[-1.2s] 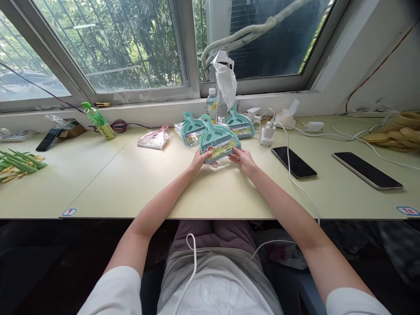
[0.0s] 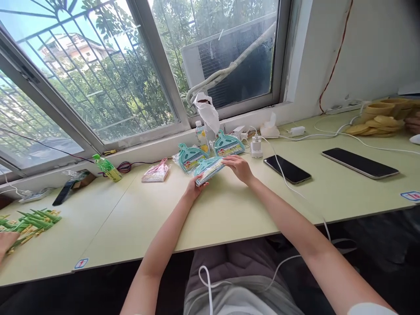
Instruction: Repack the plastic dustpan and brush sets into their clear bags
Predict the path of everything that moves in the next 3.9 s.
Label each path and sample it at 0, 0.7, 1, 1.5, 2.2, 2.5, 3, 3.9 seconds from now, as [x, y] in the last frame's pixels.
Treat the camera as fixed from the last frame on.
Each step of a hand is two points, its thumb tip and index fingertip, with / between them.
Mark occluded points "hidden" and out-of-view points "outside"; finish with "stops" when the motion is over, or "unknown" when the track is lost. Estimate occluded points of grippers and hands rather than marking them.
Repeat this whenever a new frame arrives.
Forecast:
bagged teal dustpan and brush set: [209, 169] [212, 170] [211, 168] [212, 166] [215, 162] [213, 163] stops
left hand: [202, 175]/[205, 172] [203, 174]/[207, 172] [207, 178]/[208, 174] [211, 180]/[210, 174] [199, 167]/[208, 167] [205, 172]/[202, 168] [199, 171]/[198, 167] [209, 173]/[199, 169]
right hand: [225, 163]/[220, 163] [228, 162]/[222, 162] [227, 163]/[225, 163] [227, 163]/[224, 156] [228, 164]/[228, 163] [225, 166]/[226, 165] [216, 173]/[223, 160] [219, 168]/[222, 166]

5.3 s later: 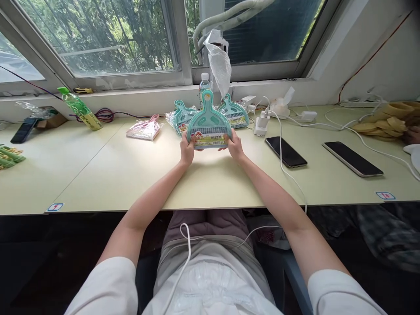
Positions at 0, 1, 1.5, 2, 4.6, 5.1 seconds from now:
bagged teal dustpan and brush set: [209, 127] [208, 129] [208, 129] [207, 131] [131, 133] [145, 131]
left hand: [196, 135]/[194, 133] [197, 135]/[194, 135] [197, 135]/[194, 134] [196, 134]/[192, 136] [123, 134]/[118, 135] [134, 130]/[128, 126]
right hand: [223, 133]/[222, 131] [222, 134]/[222, 134] [221, 134]/[222, 135] [276, 105]/[266, 105] unknown

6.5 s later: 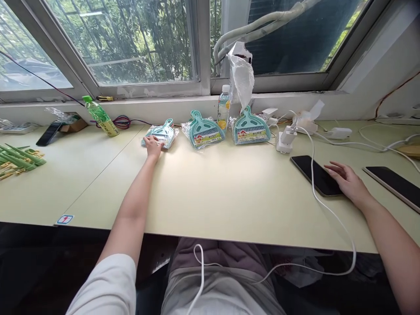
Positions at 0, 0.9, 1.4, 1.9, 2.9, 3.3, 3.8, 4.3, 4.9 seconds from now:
teal plastic dustpan: [205, 131] [205, 131] [205, 131] [205, 131] [208, 150] [211, 157] [220, 152] [208, 138] [218, 145]
small teal hand brush: [205, 129] [205, 129] [205, 129] [205, 129] [207, 147] [210, 154] [220, 149] [207, 135] [216, 142]
colorful paper label card: [208, 138] [208, 138] [208, 138] [208, 138] [210, 155] [213, 162] [223, 158] [211, 146] [221, 155]
clear plastic bag: [204, 132] [204, 132] [204, 132] [204, 132] [208, 152] [211, 159] [221, 154] [208, 141] [218, 150]
left hand: [163, 143]/[159, 139] [165, 139]/[156, 136] [158, 141]/[157, 141] [163, 143]/[162, 140] [164, 148]/[163, 140] [178, 149]/[173, 151] [206, 156]/[199, 151] [196, 149]/[194, 142] [194, 144]/[201, 147]
right hand: [328, 172]/[328, 164] [327, 171]/[328, 161] [326, 171]/[327, 162] [342, 162]/[333, 154] [201, 172]/[200, 174] [203, 173]/[200, 175] [214, 171]/[207, 168] [214, 159]/[216, 158] [225, 151]/[228, 152]

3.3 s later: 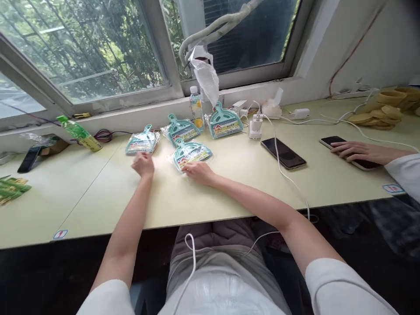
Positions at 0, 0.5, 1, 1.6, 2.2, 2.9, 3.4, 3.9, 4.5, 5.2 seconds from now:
teal plastic dustpan: [191, 154] [201, 148] [187, 137] [197, 142] [197, 147] [202, 146] [200, 143] [200, 153] [199, 159] [191, 160]
small teal hand brush: [190, 151] [200, 146] [186, 135] [196, 140] [195, 145] [200, 143] [198, 140] [198, 151] [205, 154] [232, 155]
colorful paper label card: [194, 158] [203, 153] [189, 145] [199, 151] [200, 156] [204, 152] [201, 151] [238, 161] [240, 155] [240, 155]
clear plastic bag: [190, 156] [200, 150] [186, 139] [195, 146] [193, 151] [125, 151] [142, 169] stops
left hand: [160, 153]/[157, 155] [187, 154]/[181, 151] [176, 149]/[173, 143] [173, 145]/[181, 147] [173, 150]/[178, 149] [144, 146]/[146, 146] [183, 144]/[184, 141] [183, 145]/[186, 143] [193, 149]/[196, 144] [173, 153]/[177, 156]
right hand: [185, 170]/[183, 172] [196, 166]/[189, 165] [193, 155]/[196, 154] [202, 147]/[206, 147] [202, 152]/[207, 148] [206, 146]/[211, 144] [204, 147]/[210, 146] [231, 135]/[232, 126] [200, 148]/[205, 147] [224, 147]/[230, 145]

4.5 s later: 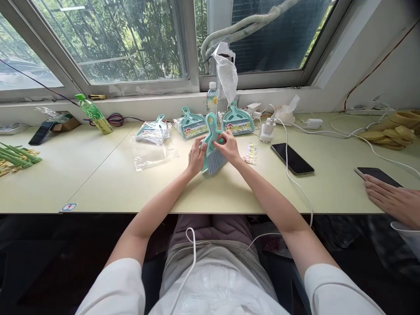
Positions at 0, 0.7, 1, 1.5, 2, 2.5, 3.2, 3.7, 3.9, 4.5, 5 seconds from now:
teal plastic dustpan: [209, 154] [198, 155] [200, 157] [218, 168] [228, 172] [225, 170] [220, 154] [209, 147] [207, 145] [212, 147] [218, 143]
small teal hand brush: [215, 151] [240, 155] [238, 160] [232, 159] [226, 169] [225, 168] [218, 152] [208, 144] [206, 142] [210, 145] [215, 141]
colorful paper label card: [251, 153] [251, 153] [251, 153] [251, 153] [251, 153] [251, 153] [251, 153] [253, 155] [251, 158] [237, 144] [224, 150]
left hand: [207, 143]/[209, 138] [184, 145]/[186, 149] [188, 148]/[188, 149] [209, 154]/[206, 162] [200, 155]/[207, 146] [204, 155]/[211, 153] [209, 144]/[215, 146] [202, 147]/[203, 147] [202, 147]/[203, 147] [206, 148]/[206, 147] [218, 152]/[215, 148]
right hand: [213, 142]/[218, 143] [235, 145]/[240, 145] [231, 154]/[236, 151] [225, 152]/[229, 151] [219, 162]/[223, 160] [214, 161]/[218, 159] [216, 145]/[219, 144] [248, 150]/[250, 145] [248, 156]/[246, 148] [235, 140]/[232, 138] [217, 152]/[219, 138]

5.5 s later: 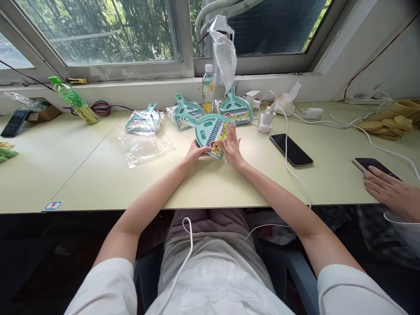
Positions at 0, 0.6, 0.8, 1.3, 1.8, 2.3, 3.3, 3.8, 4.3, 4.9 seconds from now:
teal plastic dustpan: [213, 134] [217, 133] [217, 134] [214, 134] [211, 134] [214, 128] [223, 125] [221, 129] [224, 128] [223, 125]
small teal hand brush: [210, 131] [214, 130] [213, 131] [210, 132] [207, 132] [211, 124] [219, 122] [218, 125] [221, 125] [220, 121]
colorful paper label card: [220, 141] [226, 135] [225, 136] [222, 136] [218, 137] [223, 133] [229, 131] [226, 135] [231, 130] [235, 126]
clear plastic bag: [146, 147] [146, 147] [144, 149] [171, 117] [183, 114] [190, 109] [208, 115] [212, 126] [215, 127] [216, 126]
left hand: [213, 148]/[209, 139] [182, 128]/[178, 131] [162, 136]/[158, 134] [183, 132]/[184, 135] [196, 134]/[194, 134] [188, 123]/[193, 123] [210, 132]/[198, 122] [212, 135]/[218, 134] unknown
right hand: [219, 138]/[228, 122] [223, 141]/[226, 136] [223, 142]/[226, 137] [221, 141]/[225, 135] [218, 142]/[220, 136] [222, 138]/[225, 133] [221, 138]/[229, 134] [218, 140]/[226, 136] [222, 140]/[229, 137] [223, 137]/[229, 134]

